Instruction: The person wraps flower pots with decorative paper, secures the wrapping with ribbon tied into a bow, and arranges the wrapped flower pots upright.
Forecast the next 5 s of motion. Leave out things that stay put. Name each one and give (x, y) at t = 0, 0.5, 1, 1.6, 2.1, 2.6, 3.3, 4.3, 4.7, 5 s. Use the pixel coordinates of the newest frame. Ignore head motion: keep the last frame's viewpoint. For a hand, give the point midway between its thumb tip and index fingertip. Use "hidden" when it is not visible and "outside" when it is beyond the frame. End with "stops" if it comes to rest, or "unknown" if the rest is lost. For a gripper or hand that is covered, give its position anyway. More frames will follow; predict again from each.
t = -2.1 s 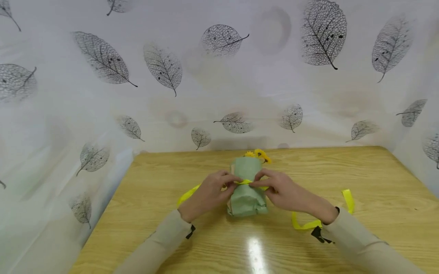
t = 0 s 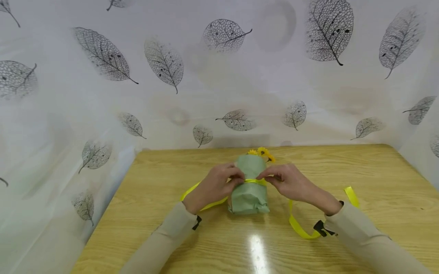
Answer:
left hand: (244, 183) (245, 183) (248, 179) (247, 180) (245, 179) (243, 178) (245, 175) (237, 180) (235, 180) (232, 181)
right hand: (262, 180) (261, 178) (256, 172) (253, 169) (256, 181) (257, 177) (254, 181) (264, 187) (265, 184) (263, 180)

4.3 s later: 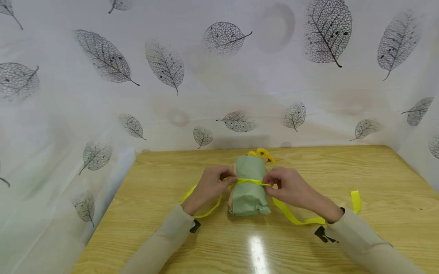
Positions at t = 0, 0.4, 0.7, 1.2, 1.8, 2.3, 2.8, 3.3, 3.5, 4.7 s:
left hand: (237, 180) (235, 181) (233, 182) (233, 186) (232, 188) (230, 189) (229, 190) (228, 190) (227, 189) (224, 188)
right hand: (265, 188) (265, 185) (263, 180) (269, 188) (270, 184) (274, 185) (278, 189) (282, 186) (289, 189) (305, 173)

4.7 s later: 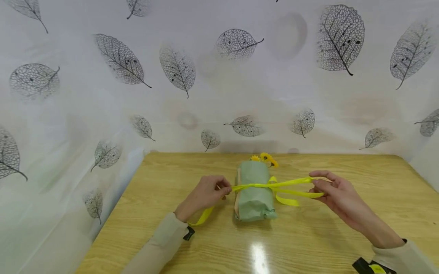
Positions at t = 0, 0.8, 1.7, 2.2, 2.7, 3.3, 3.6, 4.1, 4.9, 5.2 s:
left hand: (230, 191) (229, 191) (229, 191) (229, 191) (229, 191) (226, 191) (221, 194) (209, 196) (200, 197) (199, 197)
right hand: (313, 179) (315, 201) (334, 196) (348, 191) unknown

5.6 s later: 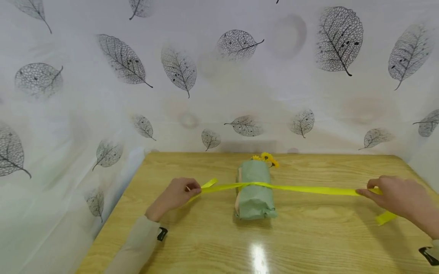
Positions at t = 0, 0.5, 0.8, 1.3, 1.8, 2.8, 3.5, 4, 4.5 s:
left hand: (200, 192) (208, 184) (218, 181) (229, 174) (239, 174) (235, 177) (235, 175) (238, 178) (239, 183)
right hand: (364, 194) (346, 183) (313, 195) (311, 202) (351, 192) unknown

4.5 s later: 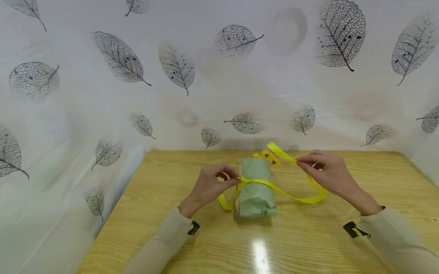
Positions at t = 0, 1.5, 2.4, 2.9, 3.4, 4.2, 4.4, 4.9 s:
yellow ribbon: (265, 182) (243, 176) (243, 176) (245, 176) (244, 174) (245, 178) stops
left hand: (239, 181) (240, 178) (239, 178) (239, 175) (232, 176) (224, 204) (234, 175) (243, 172)
right hand: (299, 165) (245, 182) (245, 181) (251, 179) (251, 176) (251, 175) (249, 176) (247, 176)

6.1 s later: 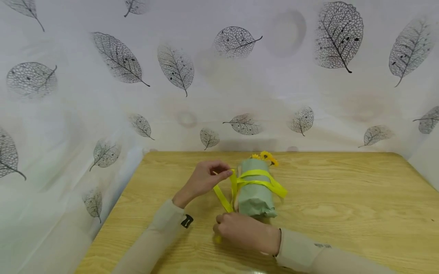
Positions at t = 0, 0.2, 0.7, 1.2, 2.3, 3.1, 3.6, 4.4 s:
left hand: (232, 174) (231, 174) (228, 174) (227, 174) (228, 171) (235, 169) (237, 169) (247, 175)
right hand: (221, 235) (219, 230) (267, 199) (325, 202) (353, 189) (263, 192) (277, 187) (270, 186)

